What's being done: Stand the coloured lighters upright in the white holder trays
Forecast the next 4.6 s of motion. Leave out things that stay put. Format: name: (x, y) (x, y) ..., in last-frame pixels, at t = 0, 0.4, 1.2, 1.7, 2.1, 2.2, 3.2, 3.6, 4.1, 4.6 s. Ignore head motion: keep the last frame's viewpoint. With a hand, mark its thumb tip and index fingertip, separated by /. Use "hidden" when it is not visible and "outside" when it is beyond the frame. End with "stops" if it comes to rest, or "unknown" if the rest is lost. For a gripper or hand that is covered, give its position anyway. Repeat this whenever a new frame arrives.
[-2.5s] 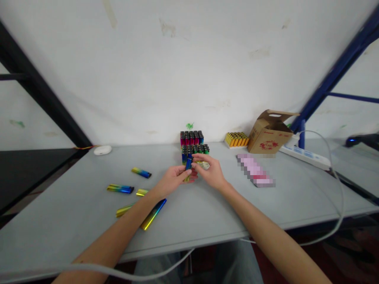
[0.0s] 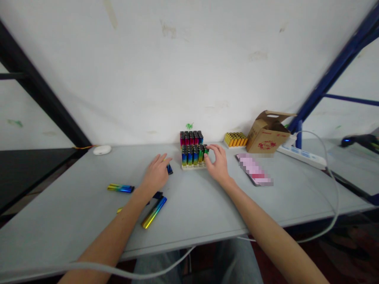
blue-yellow gradient lighter: (168, 168) (166, 168) (180, 168) (175, 168) (172, 168) (172, 168) (175, 169) (176, 170) (178, 168) (184, 167)
left hand: (163, 168)/(171, 159) (165, 170)/(169, 168) (186, 163)/(184, 167) (176, 155)/(178, 173) (173, 157)/(170, 176) (173, 157)/(170, 176) (178, 160)/(178, 171) (178, 161)/(179, 171) (178, 160)/(184, 167) (189, 165)/(191, 165)
right hand: (206, 155)/(206, 148) (212, 152)/(211, 147) (202, 167)/(205, 158) (201, 167)/(206, 159) (201, 167)/(206, 158) (201, 167)/(205, 159) (201, 167)/(206, 158) (201, 167)/(206, 158) (201, 167)/(206, 159) (211, 153)/(214, 145)

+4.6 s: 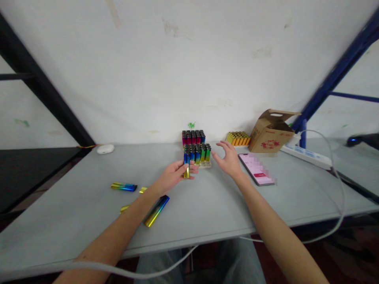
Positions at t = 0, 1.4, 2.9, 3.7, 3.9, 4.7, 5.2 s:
blue-yellow gradient lighter: (187, 166) (207, 154) (203, 157) stops
blue-yellow gradient lighter: (158, 211) (158, 211) (158, 211) (187, 185) (186, 186) (189, 165) (191, 163)
left hand: (191, 164)/(194, 164) (190, 163)/(191, 166) (169, 155)/(172, 158) (183, 167)/(183, 170) (186, 170)/(185, 173) (191, 172)/(193, 170) (192, 171)/(194, 174)
right hand: (213, 152)/(216, 145) (210, 153)/(209, 149) (178, 194)/(170, 188) (190, 183)/(188, 180) (190, 185)/(185, 183) (192, 165)/(192, 159) (196, 162)/(192, 159)

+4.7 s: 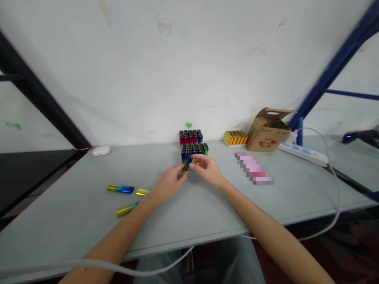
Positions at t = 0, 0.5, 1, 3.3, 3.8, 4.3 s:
blue-yellow gradient lighter: (187, 166) (189, 163) (179, 158) (170, 165) (171, 166) (176, 165)
left hand: (188, 172)/(191, 171) (190, 172)/(192, 174) (185, 162)/(185, 159) (171, 156)/(173, 169) (172, 157)/(174, 170) (177, 160)/(181, 165)
right hand: (190, 165)/(189, 159) (194, 162)/(189, 160) (205, 151)/(201, 156) unknown

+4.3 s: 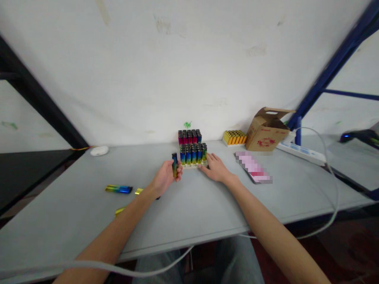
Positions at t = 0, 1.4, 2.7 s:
blue-yellow gradient lighter: (175, 165) (187, 168) (204, 157)
left hand: (176, 160)/(179, 164) (193, 174)/(195, 171) (187, 177)/(189, 172)

